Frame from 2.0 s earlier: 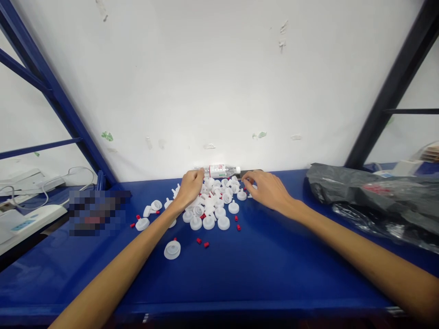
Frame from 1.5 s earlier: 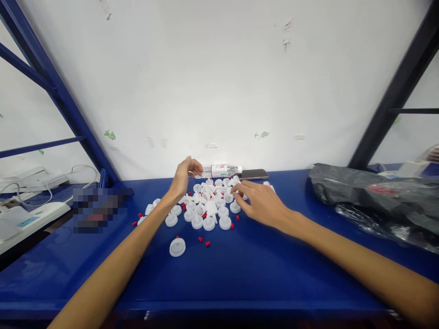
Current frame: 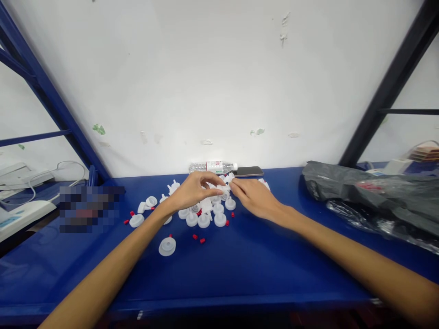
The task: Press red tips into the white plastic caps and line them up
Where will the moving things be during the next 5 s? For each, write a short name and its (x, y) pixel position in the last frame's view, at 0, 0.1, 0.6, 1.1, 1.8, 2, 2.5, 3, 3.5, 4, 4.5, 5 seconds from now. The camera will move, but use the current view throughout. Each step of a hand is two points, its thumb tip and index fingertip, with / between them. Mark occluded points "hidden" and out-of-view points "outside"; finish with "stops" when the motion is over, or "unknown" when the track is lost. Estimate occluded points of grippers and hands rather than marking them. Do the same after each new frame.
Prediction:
white plastic spout cap: (167, 246) (167, 246) (167, 246) (167, 246) (167, 246) (193, 247) (218, 209) hidden hidden hidden hidden hidden
white plastic spout cap: (136, 220) (136, 220) (136, 220) (136, 220) (149, 211) (165, 211) hidden hidden hidden hidden hidden hidden
white plastic spout cap: (151, 201) (151, 201) (151, 201) (151, 201) (151, 201) (151, 201) (151, 201) (149, 203) (148, 205) (150, 198) (151, 190) (151, 195)
left hand: (224, 190)/(226, 186) (222, 187)/(223, 185) (199, 169)/(206, 180) (162, 155)/(171, 164) (152, 206)/(151, 208) (166, 203)/(166, 207) (168, 216)/(171, 217) (160, 203)/(163, 198) (155, 207)/(157, 207) (157, 203)/(160, 202) (159, 202)/(163, 197) (147, 186)/(155, 187)
right hand: (232, 184)/(237, 196) (234, 181)/(242, 196) (236, 182)/(241, 195) (234, 185)/(239, 196) (167, 236)/(171, 233) (179, 264)/(189, 240) (213, 212)/(203, 197) (234, 178)/(233, 181) (231, 179)/(231, 186) (236, 172)/(225, 181) (232, 172)/(225, 178) (251, 188)/(253, 185)

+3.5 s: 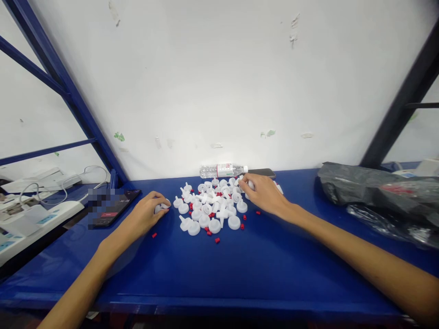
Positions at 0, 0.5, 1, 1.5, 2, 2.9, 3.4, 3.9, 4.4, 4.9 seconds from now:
white plastic spout cap: (163, 206) (165, 199) (166, 192) (165, 197) (168, 199) hidden hidden hidden hidden hidden
left hand: (170, 208)/(171, 208) (171, 204)/(174, 204) (173, 203)/(177, 199) (162, 188)/(168, 189) (165, 187)/(177, 185) (163, 180)/(168, 187) (172, 190)/(169, 200) (173, 197)/(170, 193) (172, 190)/(169, 200) (171, 190)/(168, 199)
right hand: (242, 181)/(242, 189) (247, 174)/(236, 183) (243, 175)/(236, 180) (263, 191)/(265, 188) (266, 184)/(261, 186) (287, 169)/(278, 180) (285, 171)/(285, 189) (283, 173)/(285, 191) stops

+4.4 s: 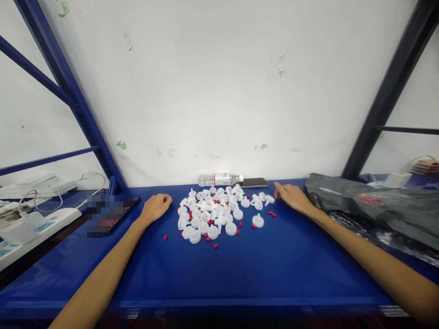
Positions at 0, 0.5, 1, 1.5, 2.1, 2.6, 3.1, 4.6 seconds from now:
white plastic spout cap: (258, 220) (258, 220) (258, 220) (258, 220) (258, 220) (258, 220) (258, 220) (252, 212)
small red tip: (166, 238) (166, 238) (166, 238) (166, 238) (166, 238) (166, 238) (166, 238) (165, 213)
left hand: (172, 197)/(169, 207) (171, 198)/(168, 206) (171, 197)/(168, 206) (176, 200)/(170, 205) (172, 200)/(172, 207) (171, 200)/(170, 207) (171, 198)/(170, 207) (164, 221)/(161, 222)
right hand: (275, 183)/(277, 200) (274, 183)/(276, 200) (274, 179)/(274, 196) (274, 184)/(275, 198) (273, 184)/(278, 197) (272, 187)/(272, 195) (256, 213)/(259, 213) (251, 219)/(247, 210)

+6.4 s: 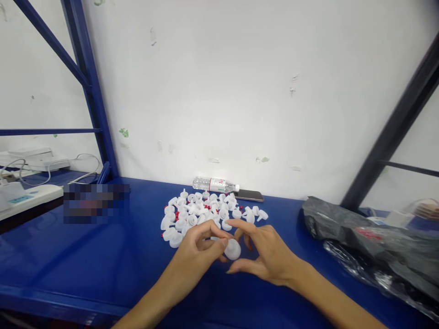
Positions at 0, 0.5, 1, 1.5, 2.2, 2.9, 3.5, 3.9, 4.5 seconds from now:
white plastic spout cap: (233, 249) (187, 207) (167, 189) stops
white plastic spout cap: (216, 239) (216, 239) (216, 239) (216, 239) (216, 239) (216, 239) (218, 238) (229, 255) (229, 262)
small red tip: (227, 239) hidden hidden hidden hidden (169, 185) stops
small red tip: hidden hidden hidden hidden hidden (243, 208) (243, 208) (244, 214) (229, 237)
left hand: (231, 238)/(227, 244) (166, 170)/(164, 170) (170, 185)/(168, 182) unknown
right hand: (230, 274)/(228, 223) (242, 236)/(233, 215) (243, 234)/(232, 216) (244, 227)/(232, 218) (231, 237)/(224, 228) (243, 233)/(254, 236) (243, 226)/(247, 235) (249, 215)/(247, 216) (233, 234)/(230, 243)

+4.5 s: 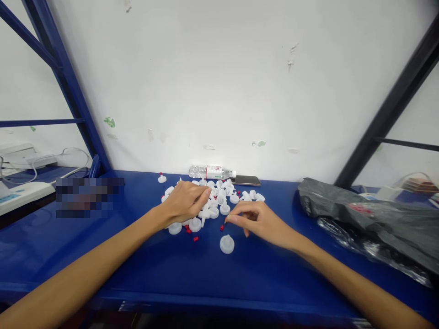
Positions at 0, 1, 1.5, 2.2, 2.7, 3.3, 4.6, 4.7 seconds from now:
white plastic spout cap: (227, 244) (227, 244) (227, 244) (227, 240) (195, 188) (167, 184) hidden hidden
small red tip: (226, 221) (226, 237) (227, 233) (227, 231) (198, 180) hidden hidden hidden
left hand: (209, 192)/(203, 205) (215, 201)/(203, 212) (223, 222)/(218, 223) (227, 238)/(219, 238) (201, 185)/(196, 187) (170, 180)/(165, 181) (184, 180)/(189, 183) (189, 183)/(193, 186)
right hand: (230, 217)/(228, 226) (223, 237)/(229, 233) (225, 236)/(231, 231) (231, 233)/(242, 232) (235, 208)/(248, 217) (234, 209)/(245, 218) (232, 212)/(225, 201) (233, 212)/(225, 201)

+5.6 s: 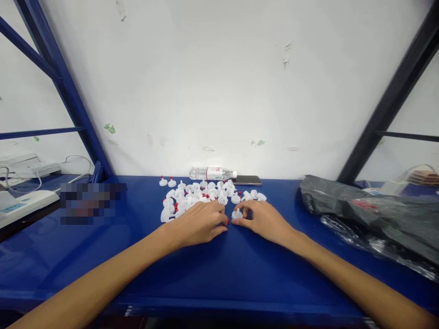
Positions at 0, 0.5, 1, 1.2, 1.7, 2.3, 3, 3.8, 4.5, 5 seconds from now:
white plastic spout cap: (237, 216) (238, 219) (236, 220) (236, 220) (237, 213) (235, 213) (184, 193) (156, 182) (156, 182) hidden
small red tip: hidden hidden hidden hidden (232, 203) (231, 205) (167, 156) (156, 177) (155, 178) hidden
left hand: (224, 230)/(224, 227) (228, 208)/(233, 206) (234, 216)/(240, 218) (234, 214)/(241, 216) (231, 205)/(237, 204) (234, 210)/(238, 204) (170, 159)/(169, 155) (159, 178)/(157, 178) (146, 169)/(151, 167) (178, 173)/(186, 172)
right hand: (233, 221)/(235, 214) (232, 225)/(241, 218) (232, 225)/(240, 220) (232, 224)/(240, 220) (234, 217)/(232, 197) (233, 217)/(233, 193) (239, 208)/(235, 192) (238, 209)/(232, 200) (236, 221)/(213, 210) (238, 211)/(222, 205)

